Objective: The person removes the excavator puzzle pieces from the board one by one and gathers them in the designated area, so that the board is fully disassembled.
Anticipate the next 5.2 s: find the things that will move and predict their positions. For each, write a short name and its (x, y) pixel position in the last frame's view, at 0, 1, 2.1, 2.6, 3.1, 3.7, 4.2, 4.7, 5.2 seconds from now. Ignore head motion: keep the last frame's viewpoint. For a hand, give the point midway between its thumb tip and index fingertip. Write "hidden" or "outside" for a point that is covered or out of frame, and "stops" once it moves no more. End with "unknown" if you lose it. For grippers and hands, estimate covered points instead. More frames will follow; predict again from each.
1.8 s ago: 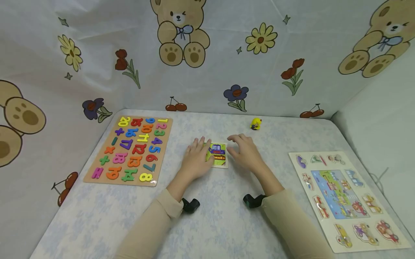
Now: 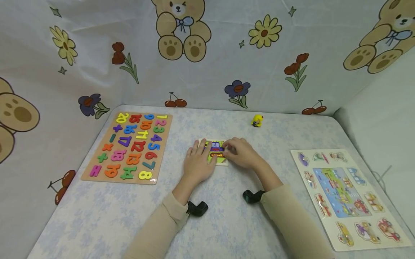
green puzzle piece with red and yellow track: (221, 159) (222, 156) (262, 158) (268, 160) stops
right hand: (226, 151) (223, 157) (265, 156) (271, 158) (271, 158) (270, 159) (266, 152) (241, 149) (221, 155)

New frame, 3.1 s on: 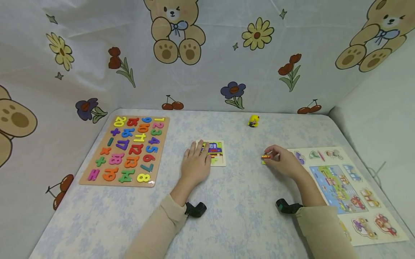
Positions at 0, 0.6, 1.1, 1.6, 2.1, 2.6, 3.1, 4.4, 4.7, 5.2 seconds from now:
green puzzle piece with track end: (213, 160) (213, 160) (213, 160) (213, 160) (213, 160) (213, 160) (210, 159) (218, 155) (230, 154) (245, 153)
right hand: (268, 157) (267, 158) (262, 152) (238, 149) (218, 155) (214, 158) (213, 159) (223, 155) (235, 153) (250, 153)

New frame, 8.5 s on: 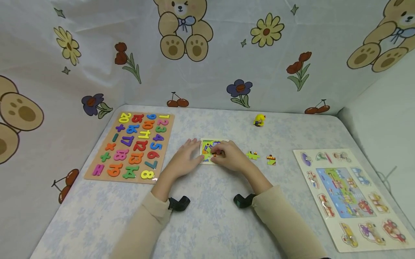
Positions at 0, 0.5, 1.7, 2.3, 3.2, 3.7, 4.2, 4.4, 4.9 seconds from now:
green puzzle piece with blue and orange patch: (207, 158) (207, 158) (206, 157) (207, 155) (240, 151) stops
left hand: (205, 148) (209, 141) unknown
right hand: (213, 157) (212, 158) (208, 156) (209, 154) (244, 150) (243, 149) stops

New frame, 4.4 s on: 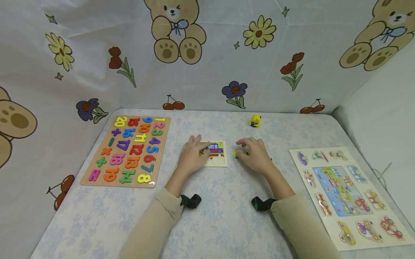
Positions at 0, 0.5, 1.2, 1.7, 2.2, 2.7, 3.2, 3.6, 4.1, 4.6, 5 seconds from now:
green puzzle piece with purple cab rear: (220, 145) (220, 145) (220, 145) (220, 145) (221, 151) (221, 150) (221, 148) (222, 146) (243, 138) (264, 135) (264, 136)
right hand: (239, 149) (238, 148) (232, 147) (225, 147) (223, 149) (223, 149) (222, 147) (225, 144) (248, 136) (270, 133) (271, 134)

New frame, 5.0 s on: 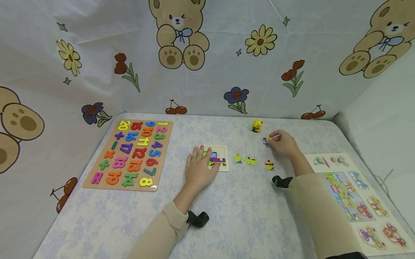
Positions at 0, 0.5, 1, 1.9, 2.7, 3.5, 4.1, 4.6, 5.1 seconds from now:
green puzzle piece with cab window: (214, 155) (214, 155) (214, 155) (214, 155) (213, 153) (213, 152) (214, 149) (232, 143) (254, 139)
right hand: (273, 139) (272, 141) (266, 139) (229, 144) (216, 154) (216, 153) (217, 149) (237, 142) (259, 139)

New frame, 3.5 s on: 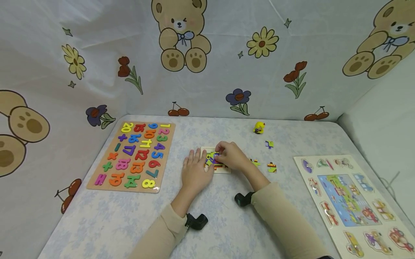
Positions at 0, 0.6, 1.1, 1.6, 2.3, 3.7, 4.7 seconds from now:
green puzzle piece with cab window: (215, 154) (216, 151) (234, 145) (256, 141) stops
right hand: (218, 155) (220, 151) (239, 144) (262, 141) (262, 143) (213, 154) (210, 155)

